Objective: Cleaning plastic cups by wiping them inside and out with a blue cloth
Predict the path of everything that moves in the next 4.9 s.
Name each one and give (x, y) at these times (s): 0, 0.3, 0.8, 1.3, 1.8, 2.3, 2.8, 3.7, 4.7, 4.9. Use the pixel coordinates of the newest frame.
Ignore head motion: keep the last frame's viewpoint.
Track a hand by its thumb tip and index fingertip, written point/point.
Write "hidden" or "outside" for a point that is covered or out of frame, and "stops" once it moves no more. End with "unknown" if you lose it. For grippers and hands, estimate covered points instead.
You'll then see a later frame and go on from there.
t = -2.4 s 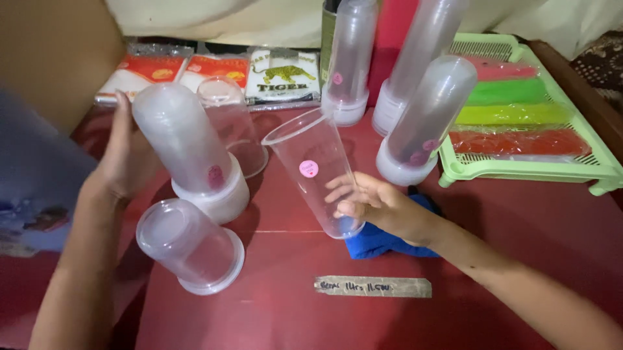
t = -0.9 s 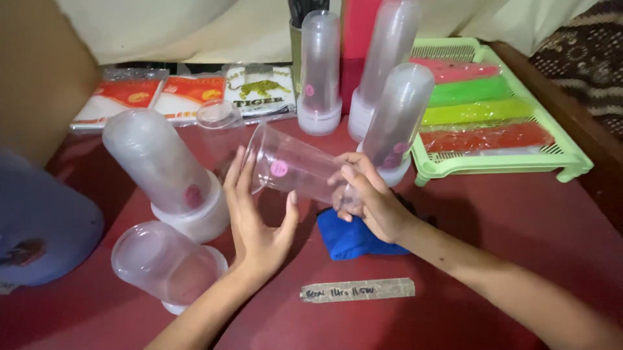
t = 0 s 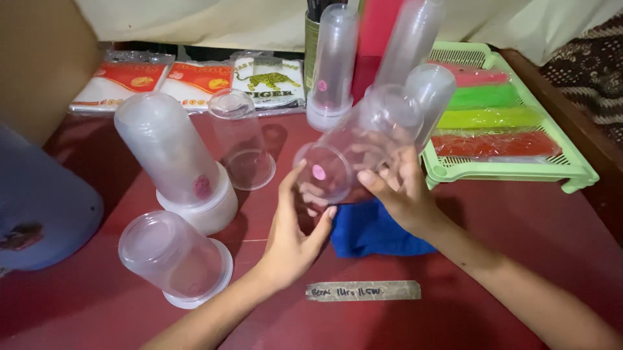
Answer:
clear plastic cup with pink sticker: (358, 144) (367, 153) (365, 177) (370, 185) (338, 170) (357, 172) (350, 184) (339, 167) (313, 185) (318, 188)
left hand: (340, 212)/(311, 165) (367, 243)/(299, 164) (346, 245)/(335, 206) (324, 225)/(279, 166) (340, 224)/(321, 188) (348, 241)/(324, 193) (355, 245)/(327, 191) (356, 237)/(301, 161) (285, 179)/(349, 204) (287, 181)/(355, 208)
right hand: (359, 176)/(379, 129) (367, 180)/(382, 123) (369, 209)/(377, 128) (365, 206)/(338, 166) (382, 183)/(326, 207) (341, 209)/(381, 128) (341, 225)/(356, 137) (347, 213)/(356, 131) (333, 266)/(325, 183) (334, 251)/(327, 182)

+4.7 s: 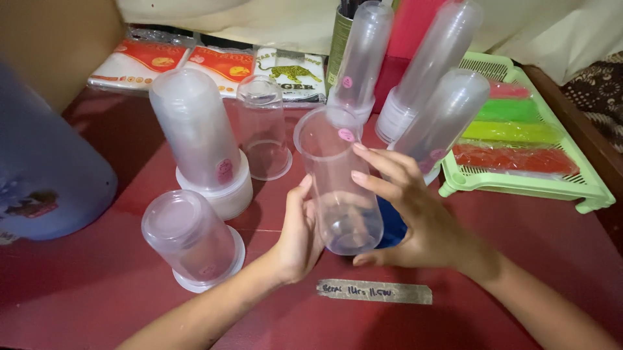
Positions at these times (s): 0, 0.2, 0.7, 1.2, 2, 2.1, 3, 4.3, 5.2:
clear plastic cup with pink sticker: (339, 183) (343, 186) (341, 174) (338, 178) (351, 168) (352, 177) (375, 145) (257, 101) (265, 126)
left hand: (309, 175)/(371, 206) (311, 176)/(377, 209) (302, 162)/(348, 176) (306, 169)/(352, 181) (321, 178)/(324, 166) (307, 175)/(316, 159) (327, 200)/(318, 170) (337, 202)/(317, 177) (339, 207)/(321, 180)
right hand: (353, 266)/(355, 181) (356, 251)/(357, 181) (350, 219)/(330, 210) (341, 242)/(331, 216) (375, 213)/(382, 155) (383, 220)/(378, 163) (426, 156)/(470, 87) (252, 114)/(270, 36) (273, 135)/(262, 79)

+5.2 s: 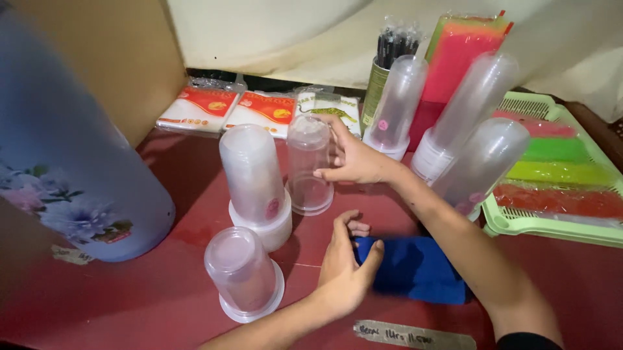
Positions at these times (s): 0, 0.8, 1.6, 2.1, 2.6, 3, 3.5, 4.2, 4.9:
clear plastic cup with pink sticker: (480, 167) (480, 167) (480, 167) (480, 167) (480, 167) (483, 170) (484, 172) (489, 168) outside
left hand: (379, 243)/(359, 214) (378, 243)/(360, 215) (376, 244)/(362, 217) (411, 286)/(402, 263) (459, 236)/(422, 177) (453, 229)/(436, 183) (453, 234)/(436, 183) (454, 234)/(438, 185) (448, 236)/(426, 188)
right hand: (316, 172)/(308, 122) (297, 177)/(312, 127) (312, 175)/(341, 121) (470, 199)/(532, 162) (462, 189)/(507, 151) (469, 189)/(504, 152) (471, 195)/(500, 150) (454, 175)/(495, 147) (564, 244)/(618, 194)

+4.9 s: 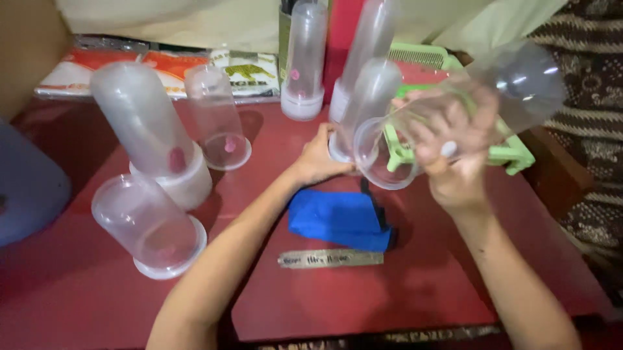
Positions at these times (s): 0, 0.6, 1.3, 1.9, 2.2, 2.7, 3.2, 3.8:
clear plastic cup with pink sticker: (467, 112) (418, 144) (345, 176) (303, 225) (311, 237) (309, 236) (301, 224) (302, 236)
blue cloth: (339, 220) (339, 220) (322, 222) (390, 169) (376, 187) (355, 191) (318, 239) (343, 220)
left hand: (358, 167)/(339, 130) (359, 215)/(344, 111) (319, 209)/(282, 110) (290, 188)/(298, 170) (296, 183)/(322, 182) (289, 177)/(335, 217) (278, 177)/(318, 186) (295, 175)/(339, 207)
right hand: (420, 137)/(449, 85) (439, 149)/(401, 133) (326, 257)/(307, 204) (388, 162)/(395, 130) (380, 184)/(382, 148) (352, 212)/(350, 178) (326, 271)/(304, 256) (336, 251)/(338, 208)

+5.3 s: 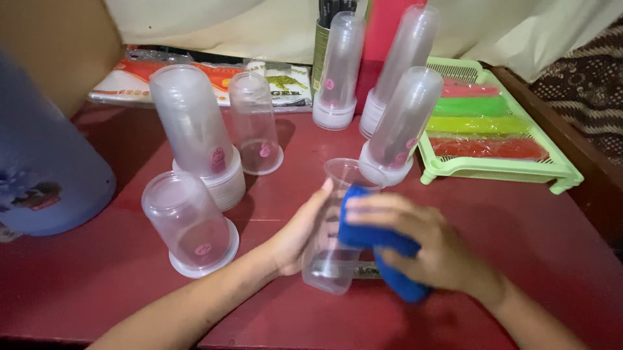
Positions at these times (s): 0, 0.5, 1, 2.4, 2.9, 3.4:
clear plastic cup with pink sticker: (341, 227) (330, 223) (330, 220) (329, 234) (335, 240) (327, 236)
blue cloth: (380, 238) (355, 260) (351, 218) (347, 232) (360, 239) (345, 260)
left hand: (329, 179)/(361, 198) (317, 174)/(347, 194) (319, 173)/(358, 184) (320, 178)/(358, 205) (312, 176)/(344, 200) (315, 173)/(348, 210)
right hand: (377, 251)/(351, 221) (340, 294)/(326, 262) (344, 243)/(333, 217) (337, 271)/(323, 229) (345, 268)/(328, 234) (346, 292)/(324, 263)

